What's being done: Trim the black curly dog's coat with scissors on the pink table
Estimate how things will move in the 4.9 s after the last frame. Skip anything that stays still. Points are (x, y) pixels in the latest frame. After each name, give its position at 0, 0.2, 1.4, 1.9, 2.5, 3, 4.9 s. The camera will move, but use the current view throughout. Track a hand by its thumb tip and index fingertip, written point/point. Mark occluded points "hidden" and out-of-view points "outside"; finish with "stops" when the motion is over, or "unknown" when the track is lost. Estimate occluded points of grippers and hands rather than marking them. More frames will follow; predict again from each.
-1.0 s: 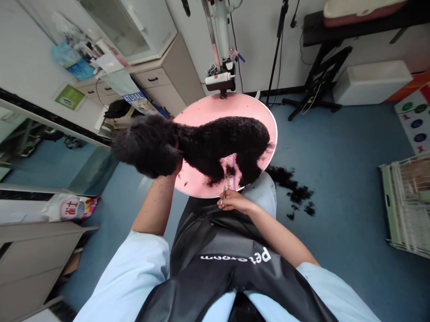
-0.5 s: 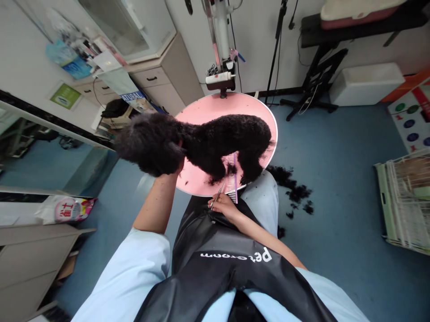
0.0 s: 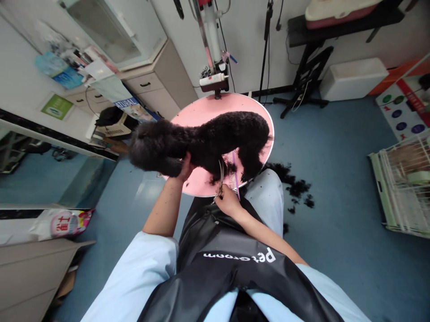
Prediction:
silver grooming scissors: (221, 182) (220, 183) (224, 184) (230, 187) (253, 185) (252, 192) (232, 183)
purple grooming comb: (236, 178) (236, 178) (236, 178) (236, 178) (243, 185) (244, 188) (231, 177)
left hand: (186, 147)/(196, 146) (188, 146)/(199, 145) (184, 143)/(203, 138) (181, 141)/(200, 136) (179, 145)/(196, 141) (180, 145)/(197, 138) (185, 145)/(201, 139)
right hand: (216, 198)/(218, 193) (216, 197)/(217, 192) (223, 201)/(222, 192) (232, 202)/(228, 195) (242, 191)/(237, 184) (249, 193)/(241, 186) (232, 197)/(229, 190)

